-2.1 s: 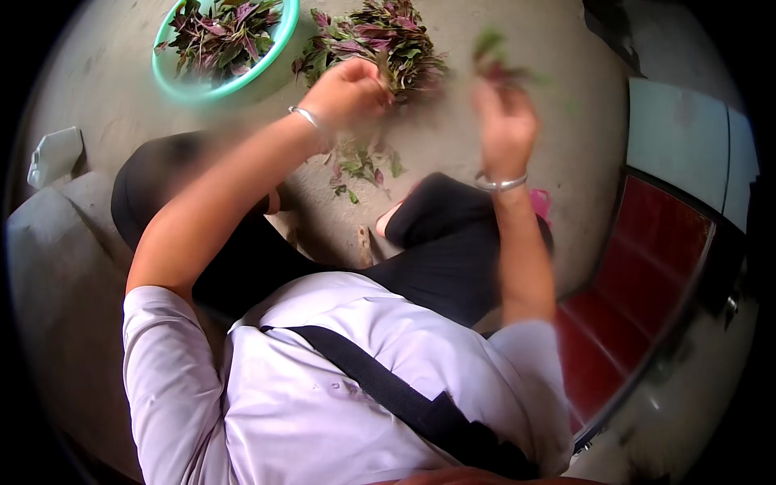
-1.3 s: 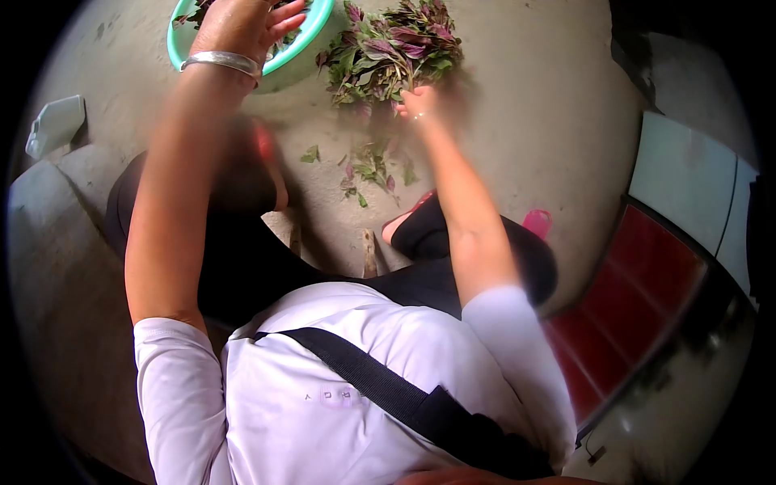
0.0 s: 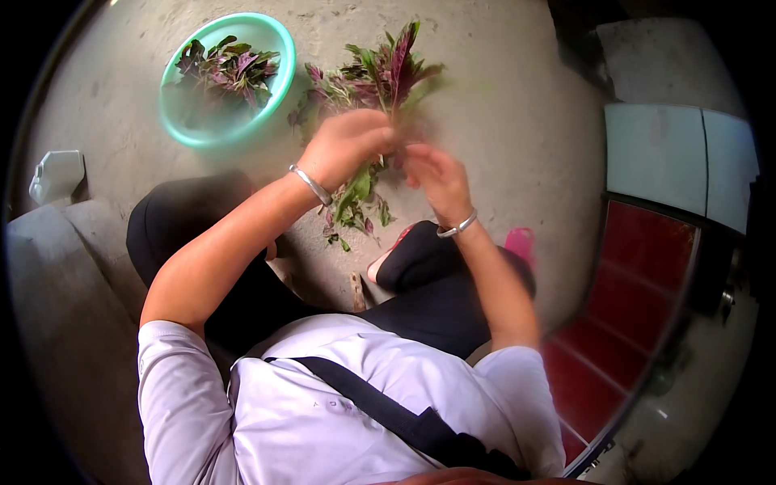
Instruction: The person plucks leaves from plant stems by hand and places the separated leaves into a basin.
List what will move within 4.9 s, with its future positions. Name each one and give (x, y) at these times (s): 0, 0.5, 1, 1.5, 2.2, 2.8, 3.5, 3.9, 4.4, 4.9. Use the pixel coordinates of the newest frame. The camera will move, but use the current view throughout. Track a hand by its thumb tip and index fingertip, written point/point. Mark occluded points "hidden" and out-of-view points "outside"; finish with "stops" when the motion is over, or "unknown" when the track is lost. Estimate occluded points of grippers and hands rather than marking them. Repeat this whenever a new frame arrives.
purple-green leafy amaranth stem: (395, 97) (398, 104) (406, 110) (407, 116) (379, 117) (387, 112) (410, 112) (423, 99) (401, 103) (382, 109)
left hand: (392, 132)/(395, 128) (390, 134)/(395, 134) (395, 144)/(396, 145) (396, 148)/(397, 152) (367, 113)/(368, 122) (376, 123)/(385, 127) (389, 131)/(394, 151) (363, 120)/(368, 129) (373, 137)/(387, 120) (380, 140)/(393, 128)
right hand: (410, 161)/(406, 152) (415, 157)/(408, 151) (413, 159)/(412, 152) (408, 160)/(411, 152) (422, 162)/(422, 151) (411, 161)/(398, 175) (437, 158)/(432, 167) (447, 152)/(442, 157) (440, 152)/(440, 156) (417, 160)/(418, 164)

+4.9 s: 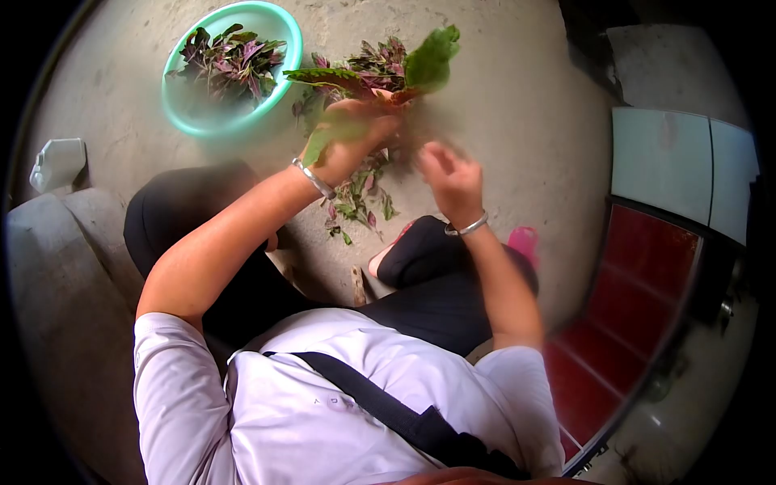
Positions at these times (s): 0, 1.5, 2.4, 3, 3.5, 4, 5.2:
purple-green leafy amaranth stem: (390, 99) (397, 112) (414, 132) (415, 141) (406, 150) hidden hidden
amaranth stem with large purple leaves: hidden hidden hidden hidden hidden (370, 113) (382, 75)
left hand: (387, 131)/(401, 119) (411, 172)/(407, 165) (395, 128)/(406, 118) (395, 131)/(397, 124) (390, 155)/(398, 142) (279, 57)/(278, 47) (384, 96)/(393, 101)
right hand: (425, 153)/(426, 157) (433, 149)/(435, 156) (430, 159)/(427, 164) (431, 161)/(426, 162) (418, 159)/(417, 157) (375, 120)/(374, 118) (428, 162)/(429, 149)

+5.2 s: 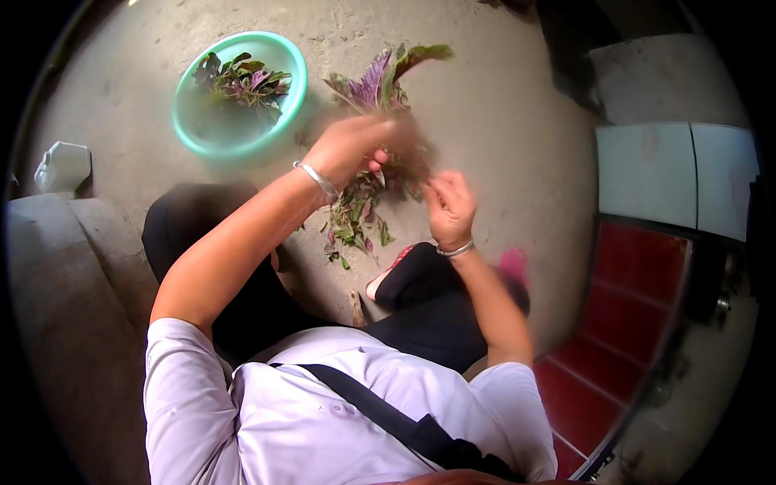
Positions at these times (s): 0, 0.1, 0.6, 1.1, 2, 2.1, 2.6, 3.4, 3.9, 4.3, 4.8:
amaranth stem with large purple leaves: (388, 109) (388, 107) (399, 117) (411, 124) (419, 135) (419, 135) (431, 121) (451, 108) (448, 111) (432, 132) (428, 145)
left hand: (391, 127)/(398, 131) (389, 125)/(399, 128) (402, 151)/(414, 140) (402, 145)/(411, 142) (405, 162)/(400, 168) (408, 160)/(401, 170) (382, 124)/(388, 127) (397, 159)/(412, 140) (397, 126)/(406, 121) (389, 153)/(403, 151) (384, 167)/(399, 159)
right hand: (428, 187)/(429, 175) (427, 186)/(427, 170) (422, 181)/(418, 167) (433, 177)/(429, 167) (442, 171)/(439, 161) (442, 171)/(438, 161) (453, 169)/(451, 158) (466, 161)/(464, 152) (466, 159)/(466, 151) (479, 159)/(479, 149) (487, 160)/(487, 150)

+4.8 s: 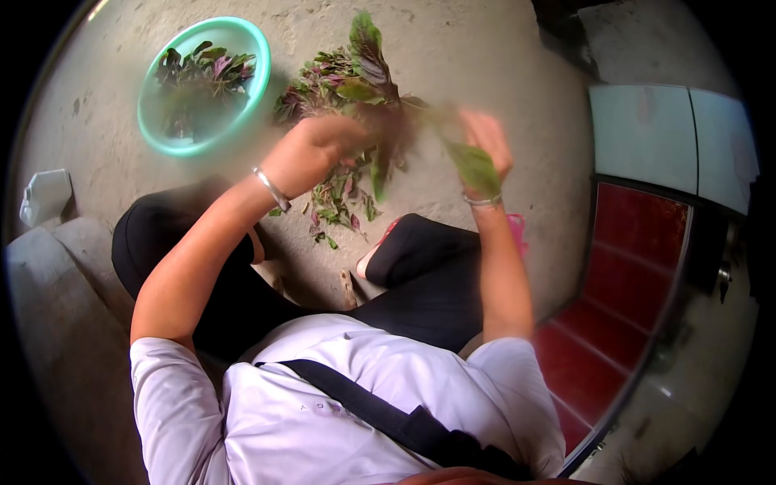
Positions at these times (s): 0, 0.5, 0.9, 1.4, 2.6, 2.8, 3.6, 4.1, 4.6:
amaranth stem with large purple leaves: (398, 115) (403, 129) (407, 134) (376, 163) (363, 166) (365, 164) (384, 150) (381, 165) (370, 135)
left hand: (347, 146)/(365, 135) (337, 144)/(352, 135) (333, 165)/(343, 152) (354, 109)/(362, 111) (353, 159)/(357, 167) (351, 156)/(355, 163) (322, 120)/(326, 114) (372, 162)/(375, 171) (356, 123)/(364, 131)
right hand: (468, 126)/(468, 115) (480, 121)/(482, 113) (487, 121)/(489, 111) (456, 133)/(446, 121) (447, 135)/(435, 124) (449, 135)/(438, 123) (470, 133)/(461, 118) (447, 141)/(436, 127) (426, 147)/(419, 133)

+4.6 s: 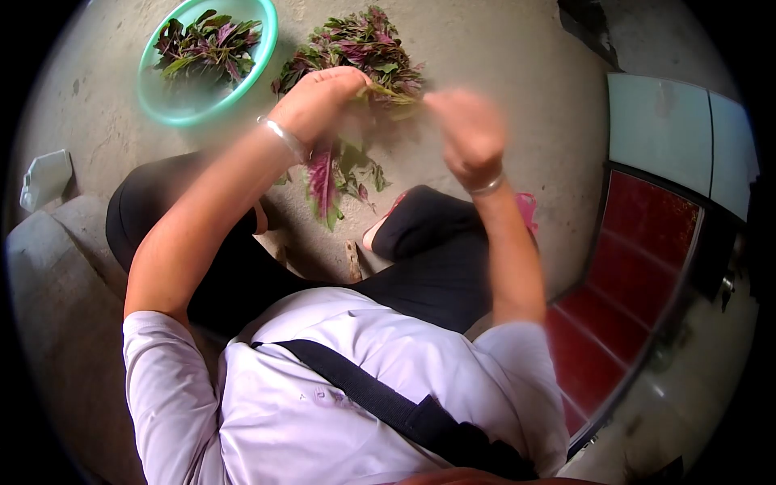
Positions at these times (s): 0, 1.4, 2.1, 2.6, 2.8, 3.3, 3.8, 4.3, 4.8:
amaranth stem with large purple leaves: (382, 97) (353, 117) hidden hidden hidden hidden hidden hidden hidden
branching green-purple amaranth stem: hidden hidden (347, 64) (355, 90) (366, 90) (385, 54) (355, 33) (366, 41) (382, 38)
left hand: (366, 83)/(375, 92) (345, 111)/(351, 97) (259, 24)/(254, 10) (275, 33)/(273, 29) (322, 59)/(320, 62) (349, 79)/(350, 80) (339, 54)/(346, 45) (362, 68)/(371, 56) outside
right hand: (443, 113)/(437, 97) (371, 144)/(359, 136) (334, 88)/(345, 78) (407, 73)/(405, 78) (440, 80)/(436, 84) (482, 84)/(476, 82) (457, 79)/(455, 72) (394, 108)/(385, 97) (410, 101)/(398, 95)

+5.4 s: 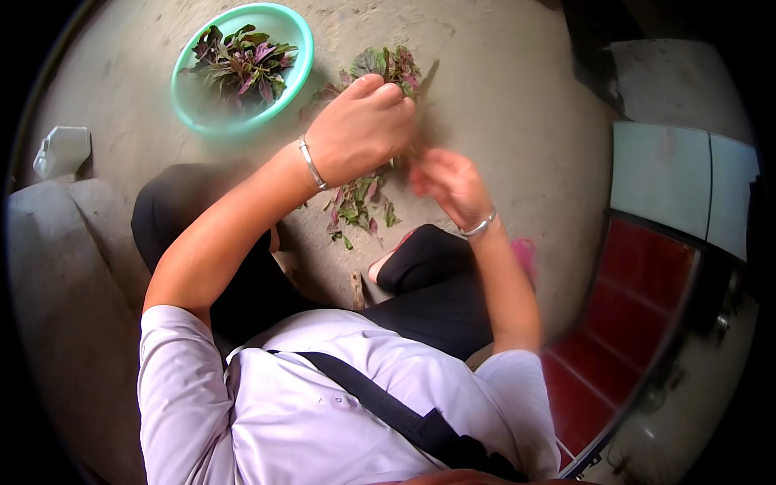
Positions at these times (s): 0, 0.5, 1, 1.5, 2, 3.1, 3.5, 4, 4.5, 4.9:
branching green-purple amaranth stem: (406, 115) (449, 121) (457, 114) (472, 113) (446, 117) (316, 62) (369, 78) (364, 70) (382, 94) (405, 144)
left hand: (391, 140)/(407, 125) (353, 51)/(363, 55) (366, 84)/(372, 89) (373, 97)/(380, 103) (404, 122)/(408, 122) (315, 52)/(320, 50) (363, 83)/(372, 74) (357, 78)/(373, 69) (374, 105)/(393, 99) (395, 155)/(411, 160)
right hand: (429, 161)/(420, 156) (471, 149)/(461, 141) (484, 140)/(471, 133) (482, 139)/(471, 130) (464, 142)/(455, 132) (448, 141)/(442, 134) (450, 142)/(444, 136) (450, 142)/(443, 136) (454, 139)/(445, 134) (478, 136)/(466, 120)

